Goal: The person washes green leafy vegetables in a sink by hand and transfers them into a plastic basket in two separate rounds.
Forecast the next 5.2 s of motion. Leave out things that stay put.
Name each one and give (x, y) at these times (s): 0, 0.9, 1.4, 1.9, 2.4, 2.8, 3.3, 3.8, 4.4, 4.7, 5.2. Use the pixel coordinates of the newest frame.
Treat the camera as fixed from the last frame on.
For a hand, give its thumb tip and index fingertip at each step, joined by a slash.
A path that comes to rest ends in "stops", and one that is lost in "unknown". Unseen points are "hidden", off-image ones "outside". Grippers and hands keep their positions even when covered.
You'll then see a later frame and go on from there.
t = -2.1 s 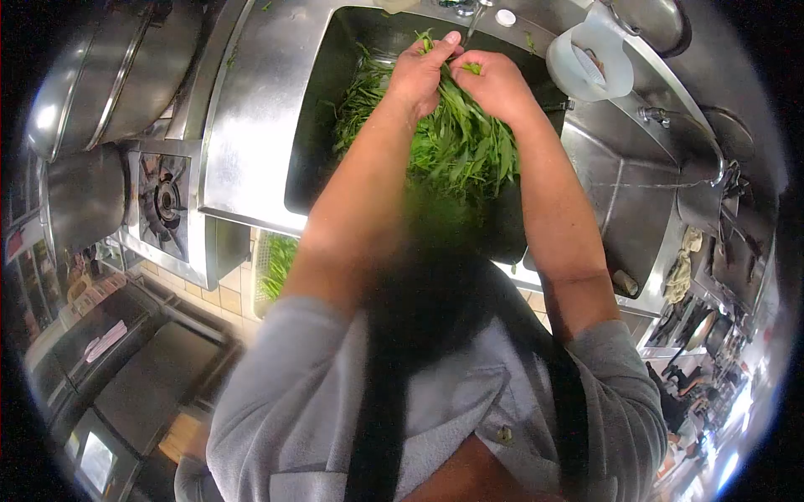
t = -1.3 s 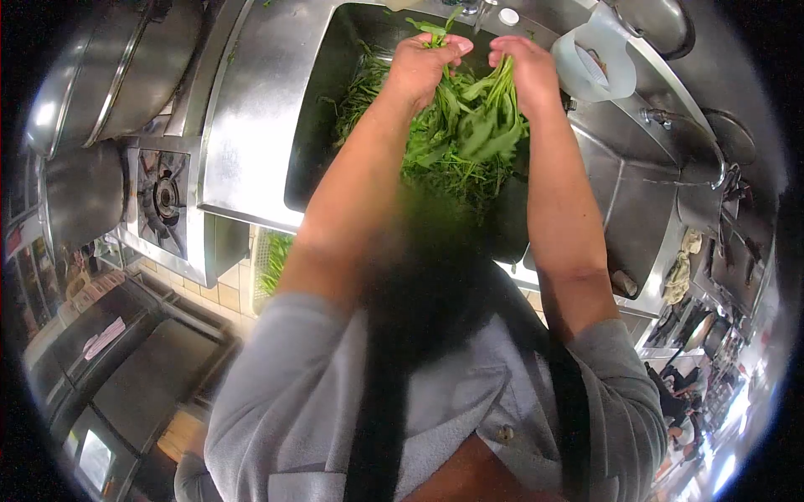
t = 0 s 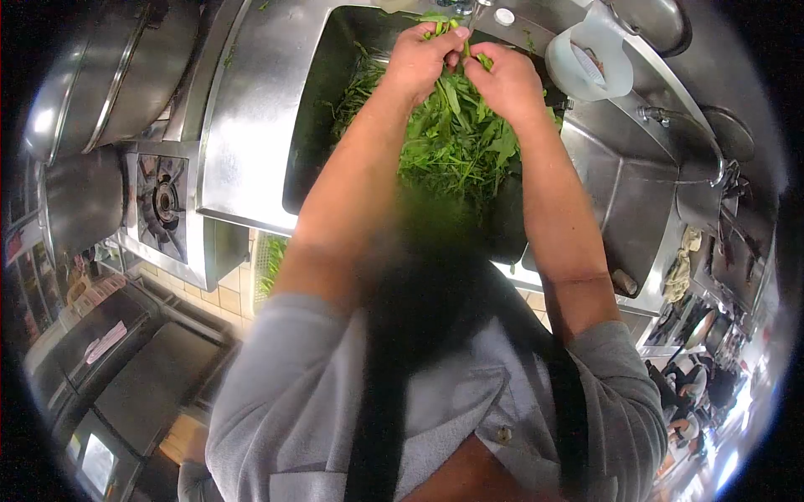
bunch of leafy green stalks: (462, 94) (470, 119) (473, 111) (474, 116) (467, 111) (456, 110) (440, 121) (445, 114) (455, 112) stops
left hand: (469, 30)/(462, 40) (426, 18)/(443, 19) (467, 50)/(464, 43) (449, 40)/(451, 41) (432, 35)/(441, 37) (414, 30)/(421, 33) (353, 48)/(362, 48) (401, 38)/(417, 27) (410, 47)/(424, 36) (420, 47)/(428, 40) (432, 50)/(441, 45)
right hand: (467, 58)/(473, 49) (456, 92)/(460, 89) (478, 73)/(481, 63) (512, 61)/(500, 63) (481, 76)/(478, 79) (480, 67)/(476, 69) (516, 61)/(510, 64) (461, 75)/(462, 76) (475, 83)/(473, 83) (469, 74)/(475, 65) (465, 59)/(469, 57)

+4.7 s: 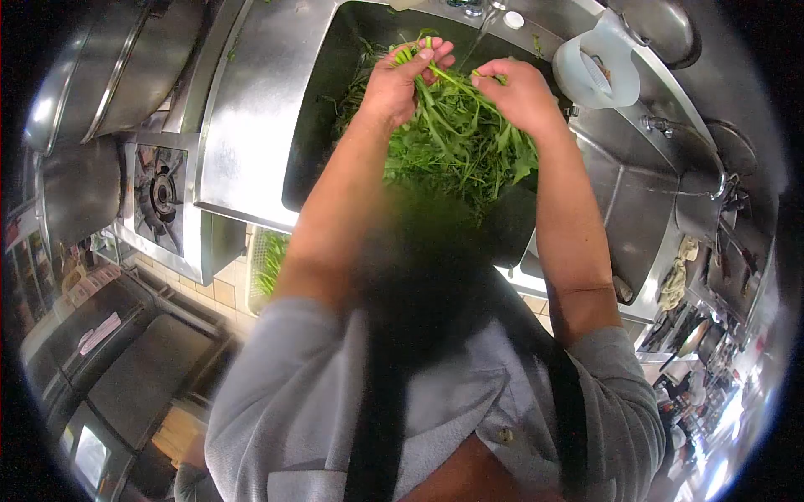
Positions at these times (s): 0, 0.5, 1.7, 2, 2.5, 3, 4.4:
bunch of leafy green stalks: (459, 113) (460, 115) (456, 111) (462, 116) (483, 110) (497, 119) (466, 190)
left hand: (429, 47)/(438, 40) (441, 51)/(450, 46) (436, 51)/(448, 38) (434, 46)/(446, 33) (474, 37)/(483, 31) (433, 60)/(428, 56) (484, 176)/(448, 118)
right hand: (477, 76)/(483, 68) (474, 61)/(477, 59) (454, 80)/(462, 75) (460, 84)/(458, 86) (486, 69)/(487, 76) (559, 82)/(553, 80) (472, 106)/(465, 102)

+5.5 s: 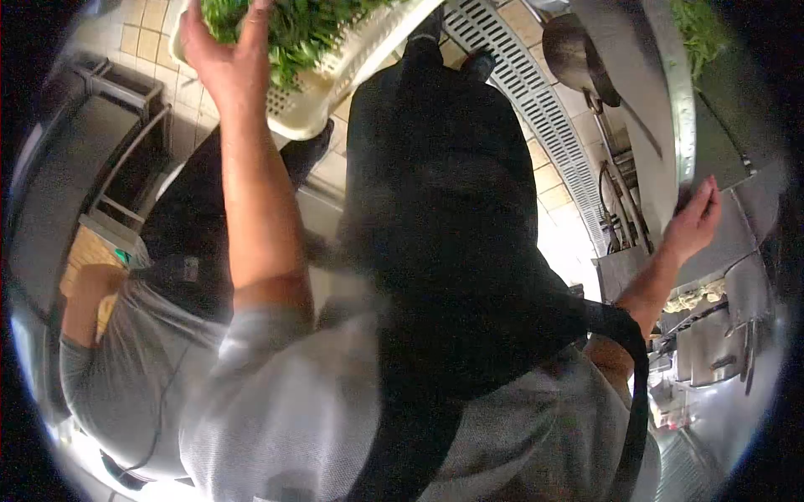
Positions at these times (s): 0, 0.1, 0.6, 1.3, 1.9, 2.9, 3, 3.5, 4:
bunch of leafy green stalks: (274, 35) (277, 63) hidden hidden hidden hidden hidden hidden hidden
left hand: outside/(201, 1) (321, 47)/(257, 33) (320, 49)/(274, 33) (329, 78)/(311, 69) (361, 153)/(352, 139) (357, 164)/(354, 158) (360, 163)/(357, 157) (355, 163)/(351, 156) (353, 161)/(349, 154)

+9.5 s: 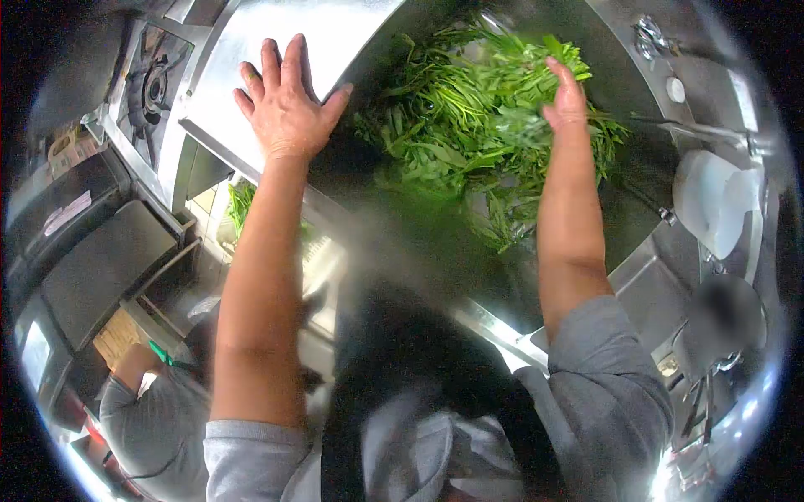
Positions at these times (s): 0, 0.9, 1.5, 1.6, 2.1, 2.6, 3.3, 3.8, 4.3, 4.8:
bunch of leafy green stalks: (533, 88) (617, 118) (612, 134) (612, 134) (613, 170) (627, 185) (632, 201) (641, 210) (672, 263) (648, 218)
left hand: (341, 84)/(300, 34) (513, 72)/(470, 45) (626, 136)/(590, 99) (630, 159)/(589, 101) (622, 131)/(612, 106) (628, 136)/(598, 73) (647, 144)/(637, 98) (652, 151)/(639, 107) (553, 157)/(544, 136) (640, 173)/(602, 120)
right hand: (547, 56)/(551, 57) (656, 87)/(632, 63) (633, 98)/(624, 85) (623, 94)/(620, 88) (596, 188)/(614, 156) (623, 226)/(632, 194) (630, 237)/(649, 206) (639, 249)/(656, 214) (664, 294)/(683, 262) (634, 246)/(661, 217)

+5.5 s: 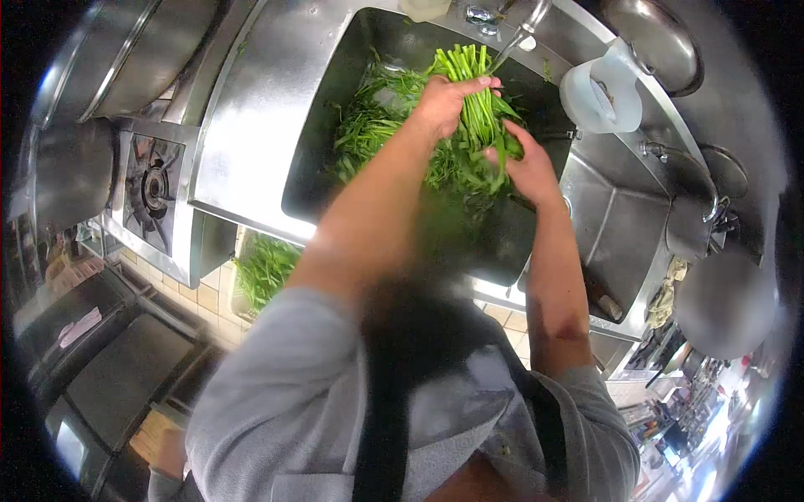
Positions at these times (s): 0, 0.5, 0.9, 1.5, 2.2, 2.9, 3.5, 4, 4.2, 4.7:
bunch of leafy green stalks: (480, 115) (443, 126) (422, 126) (427, 107) (443, 109) (435, 119) (448, 114) (451, 103) (456, 103) (454, 123)
left hand: (486, 77)/(490, 78) (457, 102)/(456, 104) (439, 105)/(433, 108) (438, 74)/(429, 77) (464, 76)/(458, 73) (439, 65)/(436, 74) (448, 61)/(448, 68) (463, 63)/(458, 69) (467, 58)/(457, 64) (447, 69)/(446, 74)
right hand: (488, 151)/(510, 121) (489, 77)/(482, 57) (451, 97)/(462, 91) (474, 50)/(467, 53) (471, 70)/(467, 74) (501, 68)/(493, 69) (457, 89)/(458, 83) (479, 82)/(475, 74) (491, 69)/(486, 66) (465, 83)/(472, 76)

